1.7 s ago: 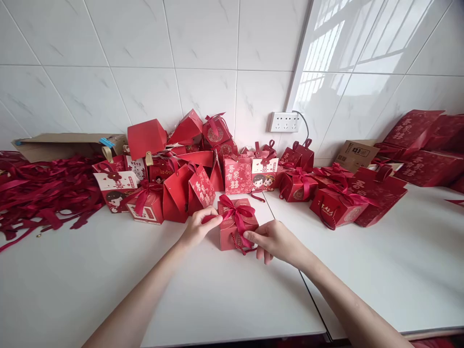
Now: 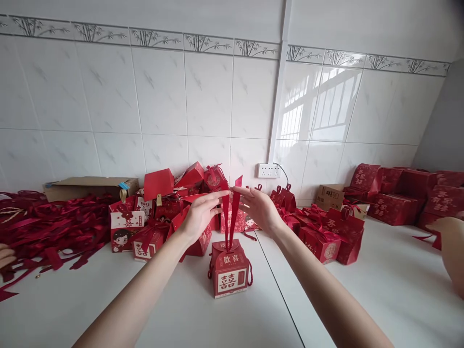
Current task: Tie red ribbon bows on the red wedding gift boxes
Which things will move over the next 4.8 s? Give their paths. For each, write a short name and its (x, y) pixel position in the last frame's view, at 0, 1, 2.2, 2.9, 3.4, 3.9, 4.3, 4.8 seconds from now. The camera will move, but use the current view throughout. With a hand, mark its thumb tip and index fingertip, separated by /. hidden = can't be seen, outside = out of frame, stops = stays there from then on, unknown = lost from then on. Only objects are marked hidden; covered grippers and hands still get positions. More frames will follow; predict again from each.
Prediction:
red satin ribbon: (230, 220) (232, 253) (232, 253) (230, 251) (230, 253) (235, 244) (230, 247) (226, 250)
left hand: (219, 198)/(229, 192) (223, 257)/(213, 265) (217, 257)/(215, 256) (218, 246)/(209, 257) (213, 255)/(205, 263) (237, 240)/(235, 253) (230, 239)/(230, 249) (216, 248)/(217, 245)
right hand: (249, 187)/(233, 190) (241, 252)/(251, 261) (246, 249)/(254, 256) (243, 246)/(242, 252) (257, 249)/(257, 256) (240, 232)/(244, 243) (234, 246)/(235, 251) (228, 249)/(231, 252)

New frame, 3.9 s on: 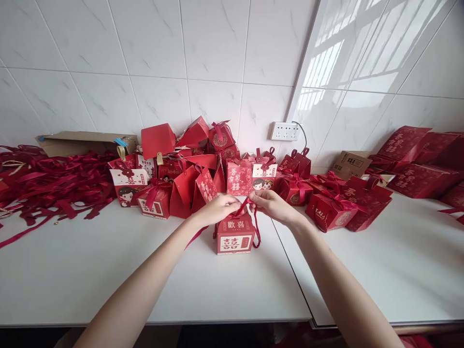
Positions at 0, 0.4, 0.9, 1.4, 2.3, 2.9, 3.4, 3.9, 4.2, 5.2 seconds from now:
red satin ribbon: (242, 207) (237, 210) (231, 212) (232, 211) (233, 209) (236, 210) (237, 209) (237, 215) stops
left hand: (244, 203)/(241, 215) (237, 202)/(237, 211) (221, 209)/(223, 206) (224, 214)/(223, 220) (237, 201)/(235, 203) (238, 215)/(236, 216) (237, 210)/(240, 214) (236, 208)/(242, 216) (235, 207)/(242, 214) (235, 206)/(231, 213)
right hand: (249, 196)/(252, 207) (242, 209)/(241, 214) (234, 211)/(237, 214) (236, 209)/(236, 212) (237, 210)/(235, 213) (239, 210)/(239, 212) (239, 208)/(239, 212) (243, 211)/(241, 212) (241, 220)/(240, 218) (249, 212)/(247, 216)

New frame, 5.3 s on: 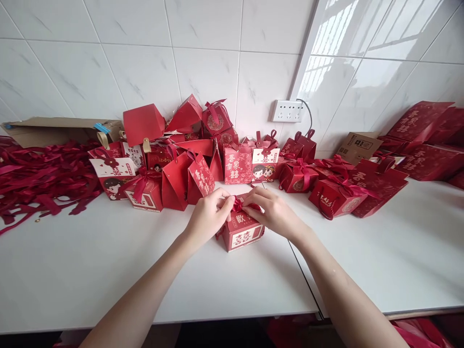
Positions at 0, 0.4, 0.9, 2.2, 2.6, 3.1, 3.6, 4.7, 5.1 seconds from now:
left hand: (234, 198)/(230, 206) (237, 204)/(232, 210) (233, 203)/(225, 212) (233, 201)/(233, 206) (233, 201)/(227, 209) (234, 201)/(229, 210) (232, 197)/(225, 211) (228, 202)/(217, 214) (229, 202)/(228, 207)
right hand: (246, 206)/(245, 210) (245, 207)/(244, 211) (252, 206)/(250, 208) (258, 198)/(253, 205) (259, 190)/(262, 201) (247, 200)/(264, 211) (251, 198)/(260, 207) (253, 202)/(262, 209) (251, 203)/(259, 213)

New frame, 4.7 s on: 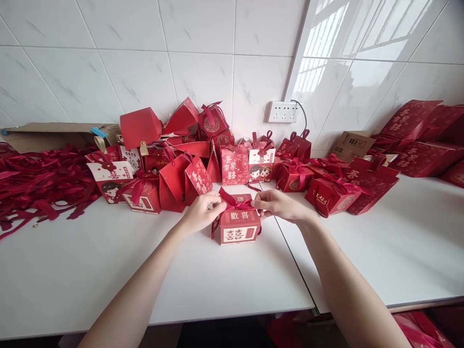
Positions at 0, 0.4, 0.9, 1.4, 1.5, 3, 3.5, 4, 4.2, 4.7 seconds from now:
left hand: (224, 202)/(213, 215) (225, 202)/(224, 207) (225, 202)/(216, 210) (224, 206)/(214, 213) (224, 204)/(215, 215) unknown

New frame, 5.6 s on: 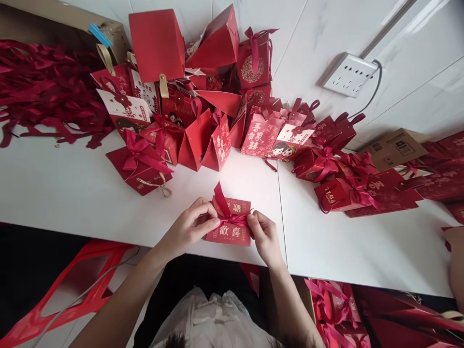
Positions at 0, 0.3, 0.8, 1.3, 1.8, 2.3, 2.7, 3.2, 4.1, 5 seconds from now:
red satin ribbon: (231, 218) (228, 221) (222, 217) (221, 218) (230, 221) (230, 221) (234, 224) (238, 225) (236, 224) (234, 221)
left hand: (219, 218)/(213, 227) (211, 219)/(204, 227) (218, 217)/(213, 228) (211, 216)/(200, 224) (213, 215)/(198, 230) (214, 217)/(199, 227) (221, 217)/(224, 218) (230, 222)/(231, 222) (229, 222)/(228, 223) (229, 222)/(233, 221)
right hand: (249, 214)/(256, 231) (247, 214)/(254, 232) (230, 224)/(225, 219) (234, 225)/(231, 220) (245, 228)/(252, 244) (250, 218)/(251, 232) (257, 216)/(257, 219) (264, 219)/(258, 219) (253, 197)/(252, 191) (245, 194)/(245, 194)

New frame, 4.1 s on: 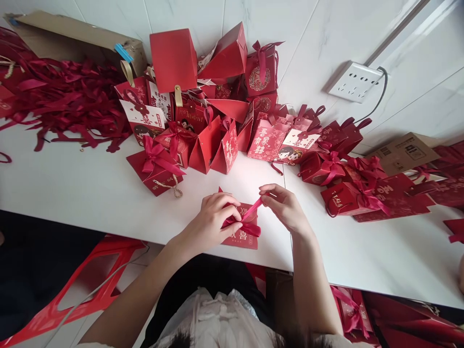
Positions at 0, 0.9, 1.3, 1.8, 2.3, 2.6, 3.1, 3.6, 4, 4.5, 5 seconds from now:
red wedding gift box with cream double-happiness panel: (241, 227) (241, 227) (241, 226) (237, 226) (238, 226) (238, 228) (238, 228) (238, 228) (238, 228) (238, 228) (241, 213)
red satin ribbon: (244, 223) (243, 221) (241, 218) (237, 221) (239, 223) (237, 223) (238, 223) (239, 224) (239, 224) (239, 224) (241, 209)
left hand: (239, 222)/(237, 223) (238, 222)/(242, 221) (236, 219)/(239, 210) (222, 217)/(210, 231) (222, 220)/(209, 231) (215, 217)/(207, 229) (229, 192)/(224, 202) (213, 190)/(219, 193) (176, 188)/(189, 196) (202, 194)/(209, 188) (219, 221)/(219, 211)
right hand: (261, 198)/(260, 193) (253, 195)/(253, 196) (258, 223)/(267, 241) (256, 223)/(265, 241) (258, 220)/(266, 236) (273, 217)/(268, 232) (250, 196)/(251, 208) (269, 221)/(270, 208) (300, 221)/(309, 210) (275, 224)/(286, 204) (244, 240)/(266, 198)

